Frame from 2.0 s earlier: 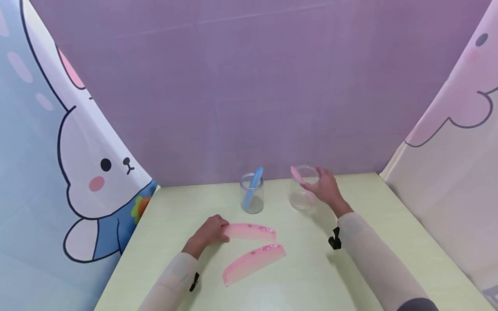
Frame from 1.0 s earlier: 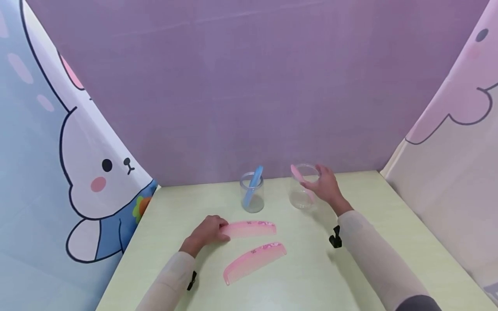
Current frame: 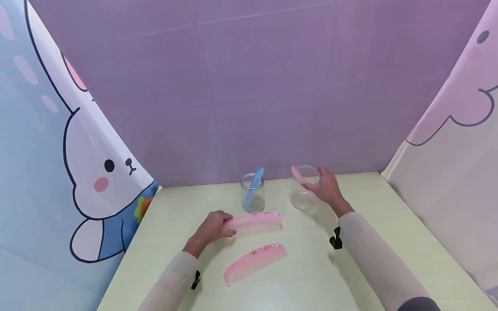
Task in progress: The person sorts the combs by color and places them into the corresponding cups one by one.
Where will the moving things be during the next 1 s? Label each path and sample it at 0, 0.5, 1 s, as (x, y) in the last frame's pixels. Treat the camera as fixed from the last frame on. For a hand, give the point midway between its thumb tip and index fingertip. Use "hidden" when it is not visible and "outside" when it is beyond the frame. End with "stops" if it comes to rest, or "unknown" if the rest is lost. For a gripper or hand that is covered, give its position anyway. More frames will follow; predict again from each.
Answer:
pink comb with floral print: (254, 222) (257, 213) (267, 198)
left hand: (233, 227) (237, 221) (246, 208)

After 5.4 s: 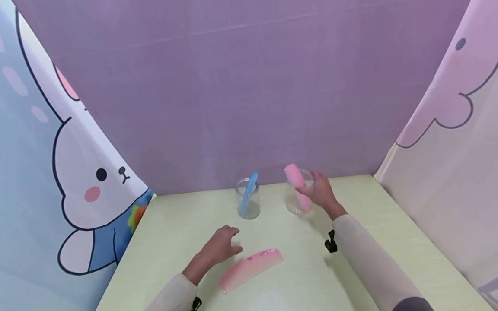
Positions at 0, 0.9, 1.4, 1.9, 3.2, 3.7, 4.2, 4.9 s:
pink comb with floral print: (250, 269) (250, 269) (251, 266) (252, 266) (253, 240) (256, 212) (261, 198) (271, 180)
left hand: (239, 241) (230, 271) (232, 279) (231, 280) (233, 250) (235, 226) (241, 210) (250, 190)

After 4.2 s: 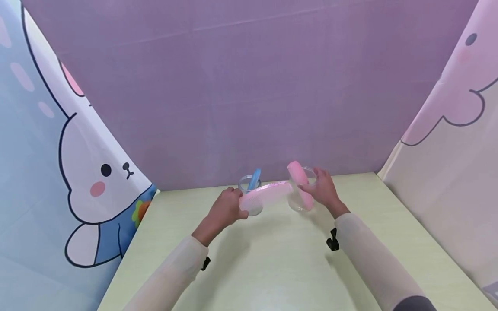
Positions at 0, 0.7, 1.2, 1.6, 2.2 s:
pink comb with floral print: (264, 195) (274, 178) (279, 176) (284, 172) (302, 183)
left hand: (243, 207) (253, 188) (261, 178) (269, 172) (283, 158)

